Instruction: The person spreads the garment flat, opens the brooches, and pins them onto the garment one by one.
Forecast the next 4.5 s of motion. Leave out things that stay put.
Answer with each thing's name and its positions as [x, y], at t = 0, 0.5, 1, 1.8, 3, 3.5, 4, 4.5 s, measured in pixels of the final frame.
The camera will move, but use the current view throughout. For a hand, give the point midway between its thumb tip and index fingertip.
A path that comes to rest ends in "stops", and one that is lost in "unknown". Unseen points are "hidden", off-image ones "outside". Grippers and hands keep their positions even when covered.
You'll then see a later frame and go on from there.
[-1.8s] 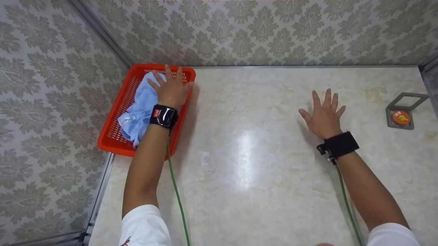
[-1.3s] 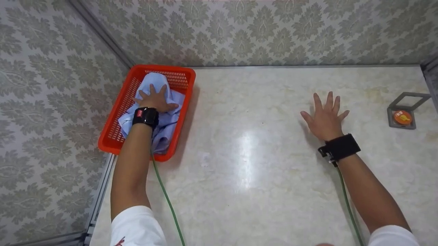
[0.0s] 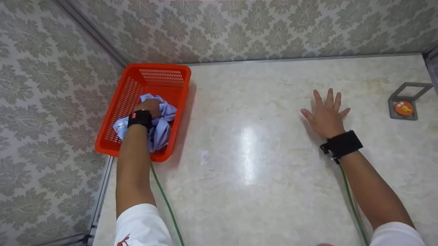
light blue short-sleeved shirt: [155, 123] [152, 110] [157, 89] [217, 70] [282, 114] [287, 126] [294, 123] [289, 122]
left hand: [158, 111] [143, 95] [146, 73] [216, 61] [288, 104] [295, 119] [286, 106] [249, 99]
right hand: [304, 99] [306, 99] [306, 98] [305, 99] [311, 102] [324, 104] [340, 99] [345, 97]

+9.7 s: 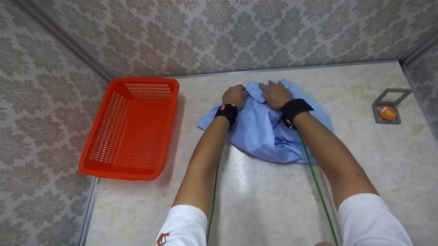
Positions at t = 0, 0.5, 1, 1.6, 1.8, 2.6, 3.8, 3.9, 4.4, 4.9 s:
left hand: [243, 91] [234, 108] [231, 137] [216, 129] [199, 131] [201, 135] [256, 98] stops
right hand: [259, 88] [257, 92] [258, 92] [258, 92] [258, 92] [258, 92] [284, 82] [287, 84] [285, 109] [298, 113]

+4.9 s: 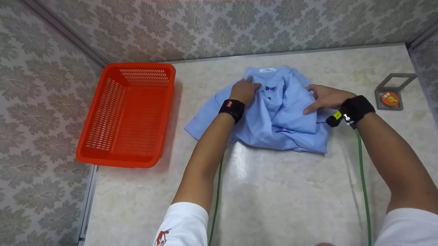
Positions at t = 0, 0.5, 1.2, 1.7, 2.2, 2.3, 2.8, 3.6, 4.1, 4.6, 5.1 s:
light blue short-sleeved shirt: [274, 113] [273, 113] [275, 111] [277, 109] [277, 110] [278, 111] [277, 111] [271, 116] [271, 124] [272, 130] [274, 132]
left hand: [254, 86] [253, 86] [253, 86] [252, 84] [252, 85] [253, 85] [264, 82] [269, 86] [271, 82] stops
right hand: [298, 99] [315, 100] [340, 81] [355, 62] [353, 68] [351, 71] [318, 107] [290, 135] [278, 163] [271, 184] [270, 201]

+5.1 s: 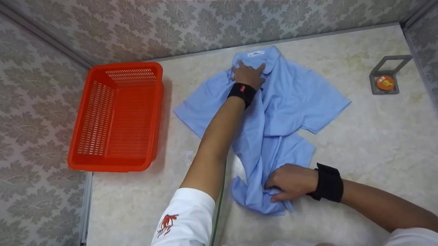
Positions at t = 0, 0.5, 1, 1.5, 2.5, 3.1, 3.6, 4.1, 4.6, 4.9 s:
light blue short-sleeved shirt: [267, 126] [267, 128] [263, 130] [265, 129] [257, 130] [256, 131] [257, 130] [261, 130] [268, 132] [271, 133]
left hand: [262, 71] [262, 70] [256, 76] [260, 152] [217, 157] [244, 172] [280, 165] [289, 174] [299, 189] [305, 197]
right hand: [267, 195] [264, 204] [267, 128] [261, 80] [270, 80] [276, 88] [275, 83] [275, 81] [276, 77] [277, 76]

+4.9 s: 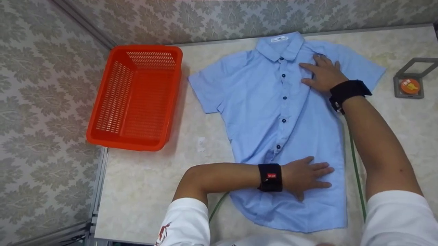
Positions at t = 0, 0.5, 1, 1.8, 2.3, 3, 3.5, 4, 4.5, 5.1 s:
left hand: [312, 193] [327, 197] [295, 169] [230, 144] [242, 143] [236, 147] [232, 163] [224, 187] [209, 190] [216, 114]
right hand: [296, 70] [295, 69] [296, 69] [277, 66] [271, 73] [271, 72] unknown

